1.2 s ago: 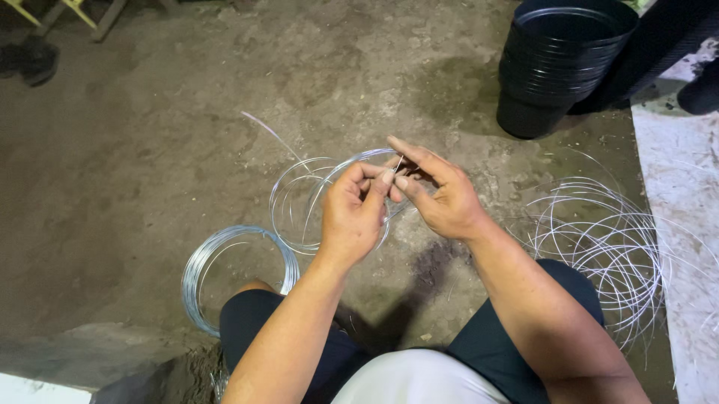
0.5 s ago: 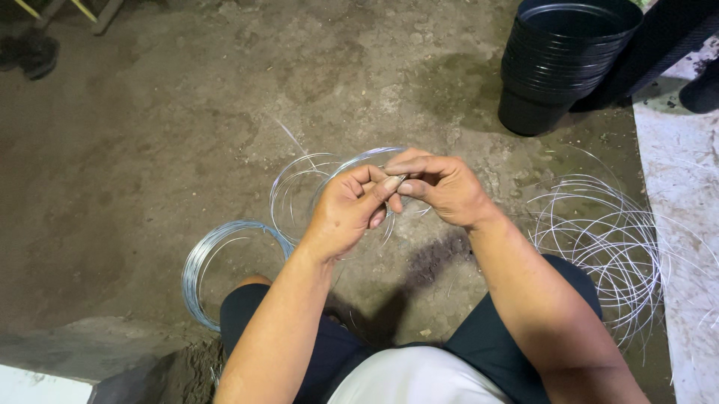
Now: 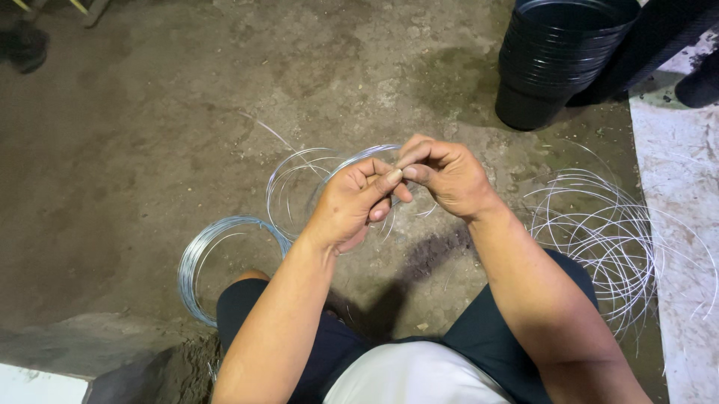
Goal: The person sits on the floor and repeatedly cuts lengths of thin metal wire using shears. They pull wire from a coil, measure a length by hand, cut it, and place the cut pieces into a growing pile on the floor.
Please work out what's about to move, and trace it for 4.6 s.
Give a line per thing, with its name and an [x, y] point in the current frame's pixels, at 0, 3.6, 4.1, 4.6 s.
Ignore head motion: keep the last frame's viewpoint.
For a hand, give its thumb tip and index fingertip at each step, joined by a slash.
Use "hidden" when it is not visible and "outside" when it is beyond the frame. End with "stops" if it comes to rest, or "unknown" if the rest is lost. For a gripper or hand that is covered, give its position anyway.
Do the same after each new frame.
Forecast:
long looped bundle of wire strands: [357, 180] [358, 224] [351, 228] [365, 217]
left hand: [392, 174]/[398, 179] [366, 205]/[365, 186] [362, 192]/[344, 175] [404, 83]/[357, 24]

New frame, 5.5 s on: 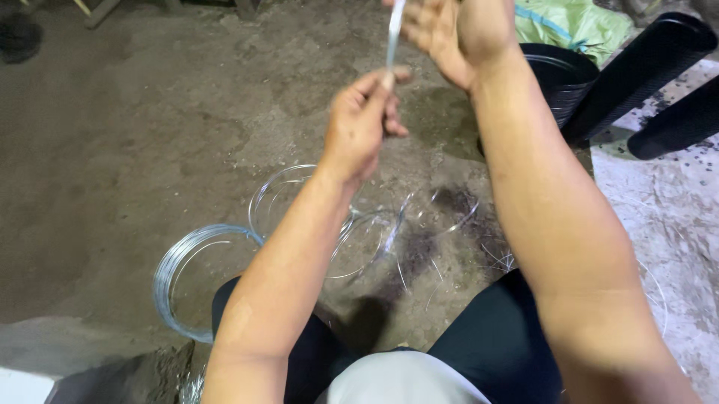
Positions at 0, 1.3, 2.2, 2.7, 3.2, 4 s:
long looped bundle of wire strands: [376, 230] [379, 228] [357, 226] [343, 225] [345, 224] [352, 223]
left hand: [389, 82]/[407, 78] [402, 190]/[414, 190] [393, 190]/[399, 193] [401, 203]/[393, 190] [400, 197]/[399, 191] [409, 196]/[409, 195]

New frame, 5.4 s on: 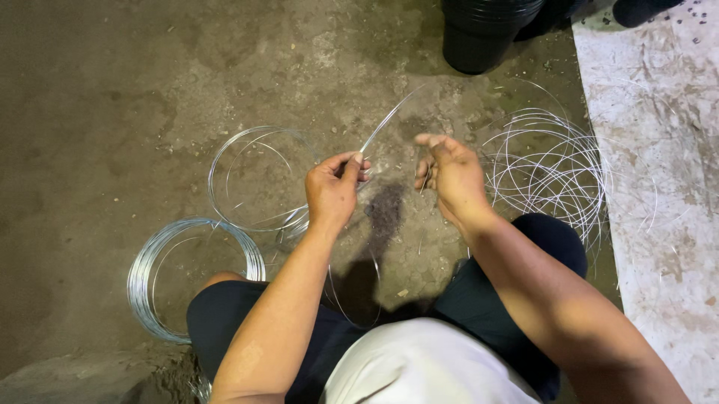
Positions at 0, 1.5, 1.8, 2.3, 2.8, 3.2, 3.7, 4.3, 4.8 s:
long looped bundle of wire strands: [315, 213] [338, 201] [342, 203] [349, 207] [362, 207] [382, 209] [396, 208] [352, 199] [326, 206]
left hand: [359, 157]/[364, 156] [378, 161]/[383, 159] [384, 172]/[390, 170] [395, 187]/[399, 189] [395, 180]/[400, 179] [399, 179]/[401, 179] [404, 186]/[405, 185] [407, 186]/[409, 185] [390, 176]/[393, 176]
right hand: [431, 143]/[417, 143] [398, 168]/[386, 166] [402, 164]/[390, 167] [399, 171]/[388, 174] [441, 167]/[431, 148] [528, 247]/[528, 242] [518, 332]/[523, 327] [514, 381]/[522, 356] [540, 373]/[551, 356]

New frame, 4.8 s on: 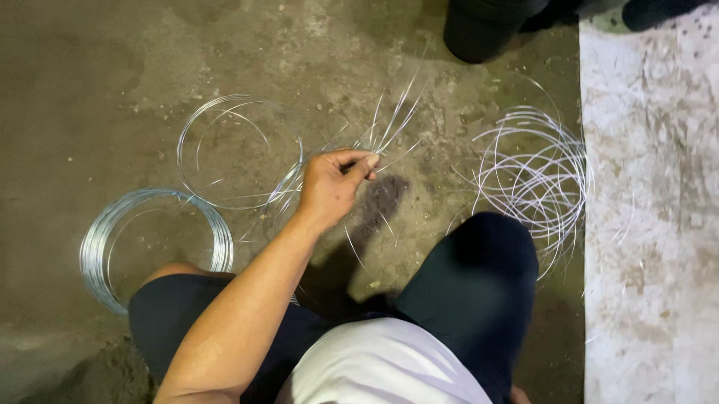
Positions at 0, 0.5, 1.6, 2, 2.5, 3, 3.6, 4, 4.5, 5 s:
long looped bundle of wire strands: [301, 185] [279, 190] [270, 194] [278, 193] [290, 185] [303, 183] [315, 194] [293, 186] [264, 191] [269, 217]
metal shears: hidden [618, 278] [414, 170] [415, 174] [429, 183] [435, 186] [415, 230] [402, 258] stops
bunch of short curved wire pieces: hidden hidden hidden hidden hidden [354, 92] [354, 92] [354, 92] [306, 51] [279, 39]
left hand: [374, 161]/[377, 160] [353, 148]/[357, 148] [358, 150]/[361, 153] [368, 159]/[370, 162] [392, 165]/[393, 169] [408, 166]/[408, 171] [338, 172]/[343, 175] [296, 207]/[304, 207] [261, 258]/[269, 257] [280, 304]/[289, 307]
right hand: [497, 370]/[510, 354] [603, 282]/[619, 267] [381, 196]/[396, 196] [386, 198]/[401, 189] [410, 202]/[423, 197] [435, 200]/[441, 197] [499, 242]/[510, 245] [468, 253]/[472, 254] [405, 132]/[413, 133] [324, 143]/[351, 106]

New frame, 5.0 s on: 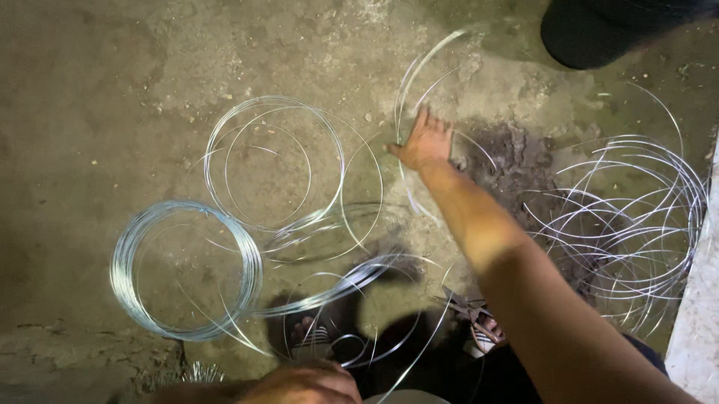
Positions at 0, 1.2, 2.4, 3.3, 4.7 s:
long looped bundle of wire strands: [331, 281] [330, 276] [381, 293] [394, 333] [384, 277]
bunch of short curved wire pieces: [402, 107] [415, 129] outside hidden hidden
left hand: outside outside/[359, 403] [333, 335]/[344, 320] [456, 282]/[458, 265] [381, 76]/[377, 81]
right hand: [390, 146]/[430, 101] [402, 142]/[419, 139] outside [477, 322]/[465, 296] [657, 219]/[647, 223]

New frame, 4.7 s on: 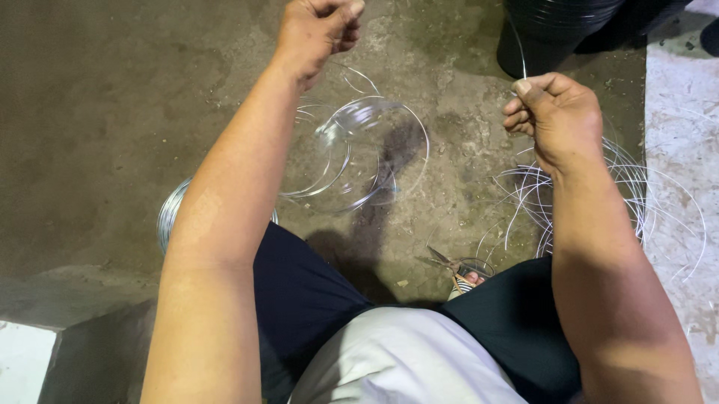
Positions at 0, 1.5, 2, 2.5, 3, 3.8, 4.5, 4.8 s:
long looped bundle of wire strands: [365, 151] [326, 150] [326, 142] [314, 142] [323, 146] [328, 139] [329, 137] [333, 141]
left hand: [357, 7]/[356, 15] [334, 102]/[332, 99] [303, 107]/[304, 103] [373, 135]/[370, 134] [332, 120]/[337, 122] [379, 136]/[380, 130] [387, 133]/[386, 124] [370, 114]/[366, 106]
right hand: [523, 83]/[520, 89] [462, 81]/[465, 85] [483, 70]/[487, 74] [403, 125]/[405, 127] [471, 89]/[472, 93] [410, 114]/[407, 117] [427, 92]/[416, 98] [414, 112]/[402, 114]

